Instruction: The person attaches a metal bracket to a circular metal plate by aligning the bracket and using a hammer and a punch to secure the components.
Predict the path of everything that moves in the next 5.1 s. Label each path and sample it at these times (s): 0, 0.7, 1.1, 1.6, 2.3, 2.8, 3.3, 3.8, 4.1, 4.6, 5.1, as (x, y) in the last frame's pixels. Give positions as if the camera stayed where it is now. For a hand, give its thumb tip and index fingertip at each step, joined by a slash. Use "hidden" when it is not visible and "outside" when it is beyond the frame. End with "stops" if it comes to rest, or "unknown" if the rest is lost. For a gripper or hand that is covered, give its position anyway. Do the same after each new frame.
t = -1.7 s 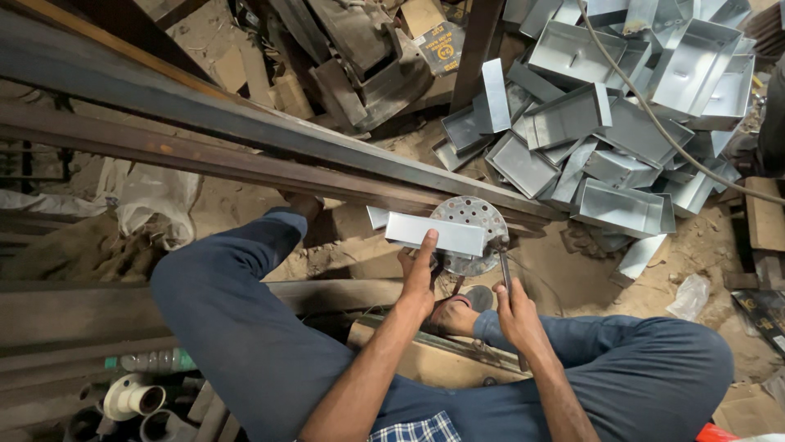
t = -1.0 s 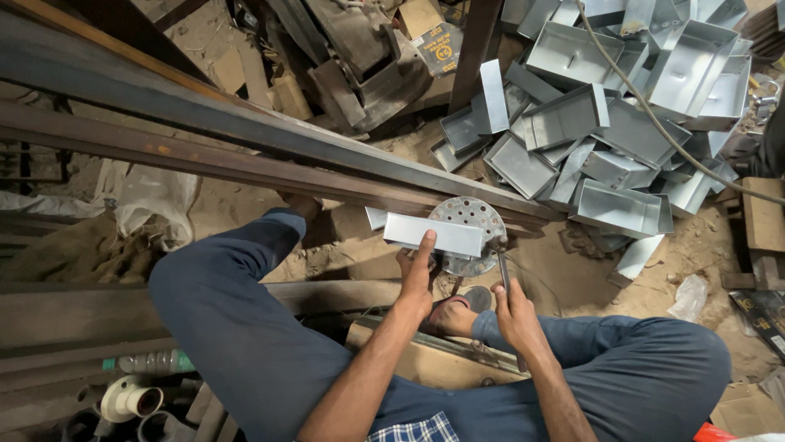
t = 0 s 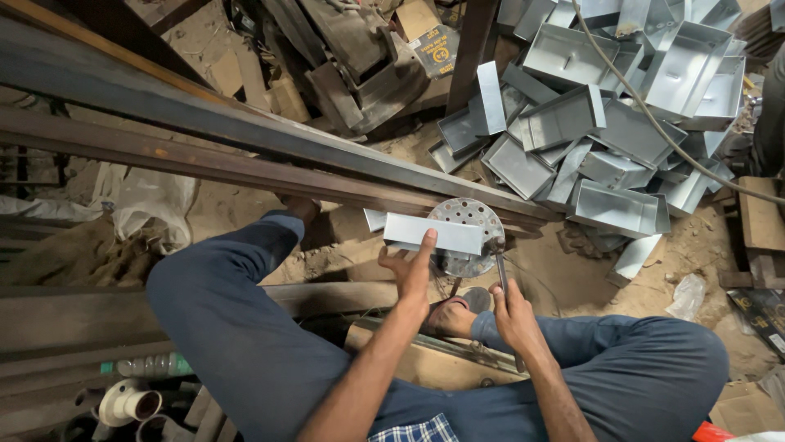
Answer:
rectangular sheet metal box: (433, 236) (436, 240) (443, 255) (450, 248) (452, 247) (455, 248) (458, 258) (452, 263) (451, 251) stops
ball-peen hammer: (503, 277) (502, 274) (507, 266) (512, 257) (566, 280) (521, 264) (542, 264) (531, 264) (527, 253) (552, 238) (562, 232)
left hand: (433, 236)/(384, 247) (446, 242)/(428, 213) (443, 230)/(426, 212) (441, 220)/(433, 210) (446, 221)/(439, 210) (454, 227)/(438, 219) (439, 244)/(462, 203) (451, 275)/(482, 239) (481, 255)/(455, 191) (472, 259)/(441, 199) (468, 263)/(445, 204)
right hand: (496, 289)/(495, 290) (495, 286)/(496, 287) (505, 279)/(506, 283) (513, 277)/(510, 279) (574, 284)/(543, 305) (520, 282)/(510, 294) (539, 282)/(523, 290) (529, 278)/(515, 289) (525, 268)/(514, 280) (558, 268)/(556, 275) (564, 261)/(562, 276)

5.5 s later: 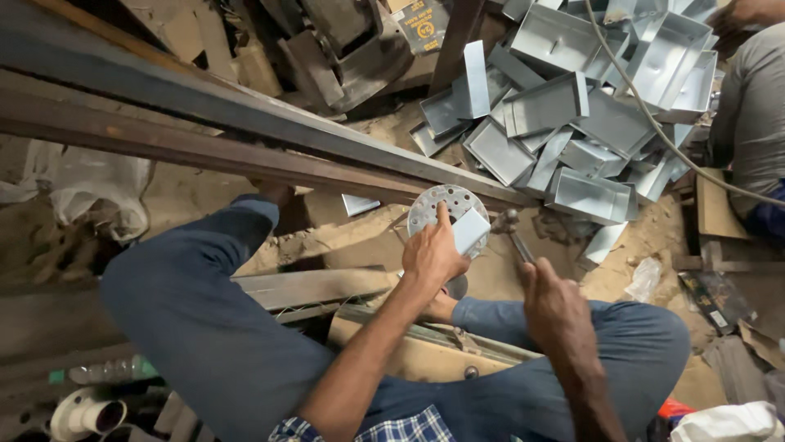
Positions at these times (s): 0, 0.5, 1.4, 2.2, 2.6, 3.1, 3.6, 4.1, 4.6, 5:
rectangular sheet metal box: (450, 244) (452, 245) (451, 242) (448, 249) (463, 256) (459, 243) (458, 221) (472, 228) stops
ball-peen hammer: (522, 248) (520, 243) (555, 239) (554, 265) (546, 265) (504, 260) (504, 262) (503, 249) (496, 260) (508, 253)
left hand: (459, 259)/(436, 202) (461, 257)/(436, 203) (462, 256)/(431, 204) (445, 253)/(456, 232) (452, 272)/(482, 244) (457, 240)/(414, 229) (449, 208)/(435, 182) (471, 209)/(473, 183) stops
right hand: (530, 271)/(531, 283) (534, 269)/(535, 280) (545, 263)/(540, 257) (548, 284)/(529, 298) (541, 282)/(523, 296) (506, 282)/(506, 282) (507, 284)/(503, 296) (506, 271)/(507, 276) (496, 289)/(506, 272) (507, 286)/(517, 268)

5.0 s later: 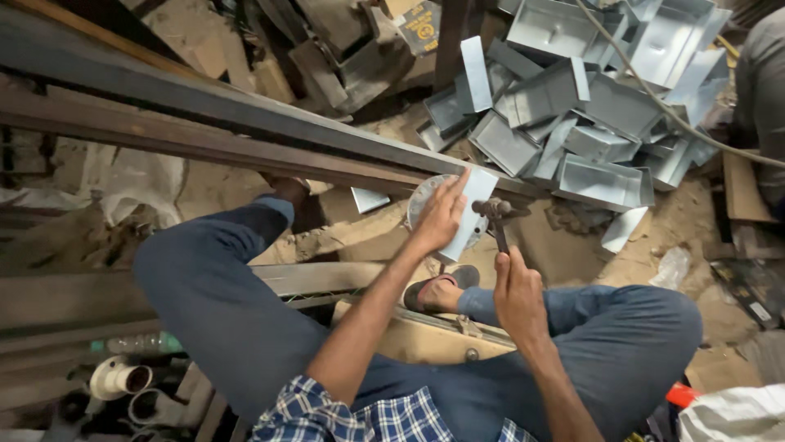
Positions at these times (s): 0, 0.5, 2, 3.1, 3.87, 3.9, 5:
rectangular sheet metal box: (467, 214) (467, 211) (486, 215) (443, 214) (439, 220) (439, 218) (416, 217)
ball-peen hammer: (499, 233) (562, 248) (552, 232) (540, 205) (508, 230) (509, 227) (482, 245)
left hand: (463, 197)/(464, 170) (464, 193)/(469, 167) (505, 228)/(460, 178) (458, 242)/(430, 182) (456, 246)/(426, 185) (456, 245)/(426, 184) (446, 243)/(383, 206)
right hand: (498, 265)/(509, 248) (542, 266)/(534, 268) (547, 249)/(531, 263) (531, 242)/(547, 203) (507, 251)/(514, 214) (508, 251)/(516, 215) (480, 256)/(485, 223)

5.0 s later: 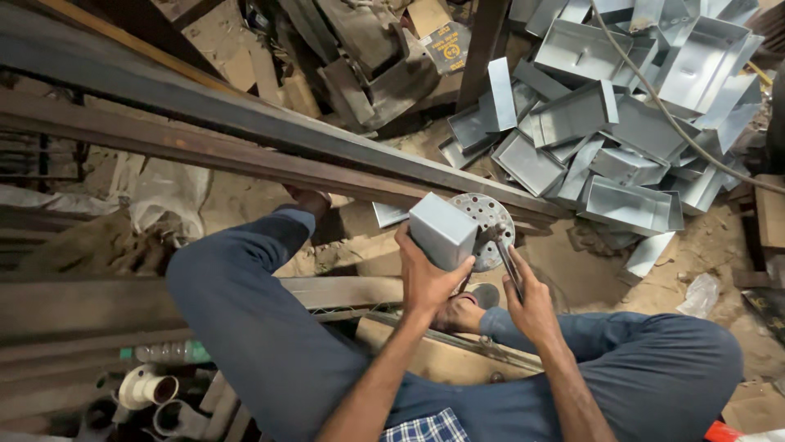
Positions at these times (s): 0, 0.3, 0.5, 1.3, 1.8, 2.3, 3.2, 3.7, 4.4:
left hand: (471, 259)/(409, 220) (473, 256)/(415, 216) stops
right hand: (503, 274)/(511, 241) (499, 278)/(506, 251) (500, 287)/(519, 255) (497, 288)/(498, 278) stops

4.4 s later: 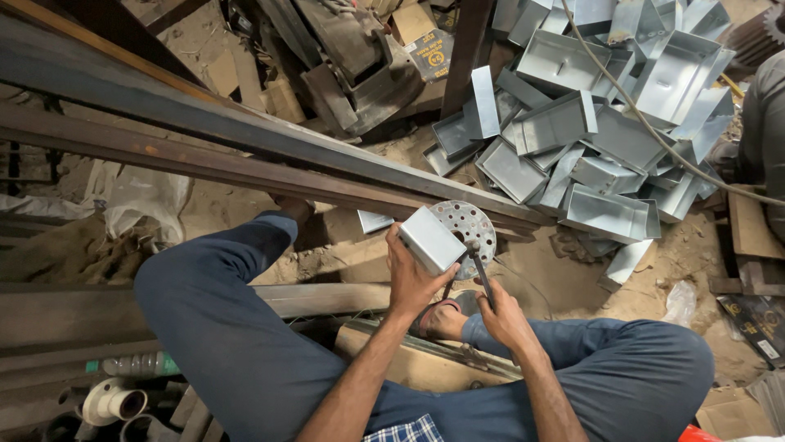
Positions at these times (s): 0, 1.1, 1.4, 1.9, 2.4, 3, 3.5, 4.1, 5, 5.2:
rectangular sheet metal box: (430, 242) (430, 240) (432, 239) (437, 238) (444, 240) (445, 239) (441, 241) (441, 243) (454, 249) (455, 248)
ball-peen hammer: (483, 275) (483, 273) (486, 264) (495, 264) (520, 223) (462, 199) (448, 232) (527, 270) (562, 237) (506, 232)
left hand: (457, 267)/(400, 223) (456, 265)/(398, 220) (456, 265)/(404, 217) (458, 265)/(407, 216) (457, 273)/(415, 214) (458, 269)/(415, 213) (461, 267)/(412, 212) (456, 265)/(423, 222) (466, 283)/(428, 220) (466, 281)/(427, 220)
right hand: (478, 293)/(480, 281) (479, 293)/(481, 280) (489, 283)/(497, 261) (495, 280)/(497, 250) (531, 259)/(535, 223) (482, 251)/(468, 205) (465, 271)/(450, 226) (521, 298)/(534, 267) (554, 279)/(571, 245) (506, 276)/(503, 237)

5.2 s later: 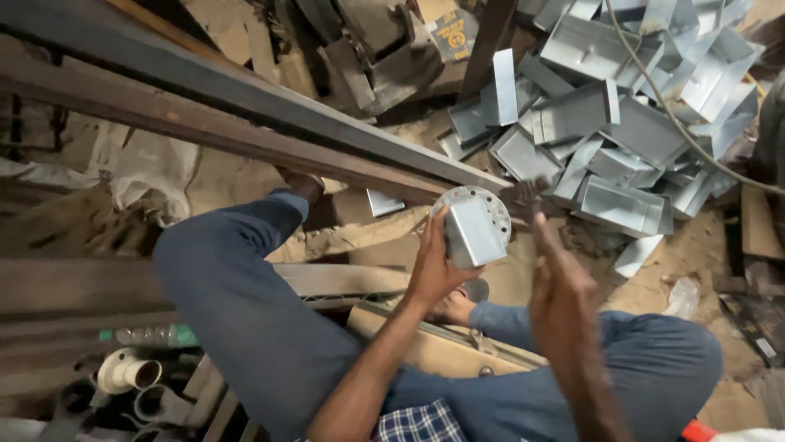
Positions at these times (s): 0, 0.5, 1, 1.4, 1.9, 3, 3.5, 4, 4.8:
rectangular sheet metal box: (472, 235) (472, 230) (446, 232) (451, 237) (452, 236) (454, 237) (478, 239) (478, 225) (478, 221)
ball-peen hammer: (535, 219) (551, 229) (533, 249) (520, 257) (521, 258) (514, 251) (498, 252) (501, 252) (490, 245)
left hand: (482, 268)/(445, 205) (483, 263)/(443, 200) (451, 258)/(465, 201) (458, 272)/(468, 206) (477, 226)/(463, 210) (428, 268)/(437, 206) (457, 277)/(462, 214) (460, 261)/(456, 198) (455, 263)/(442, 202)
right hand: (532, 262)/(532, 223) (535, 263)/(544, 230) (530, 276)/(545, 245) (521, 278)/(529, 248) (519, 276)/(526, 244) (517, 277)/(520, 244) (505, 284)/(503, 247) (508, 282)/(507, 248) (495, 278)/(493, 239)

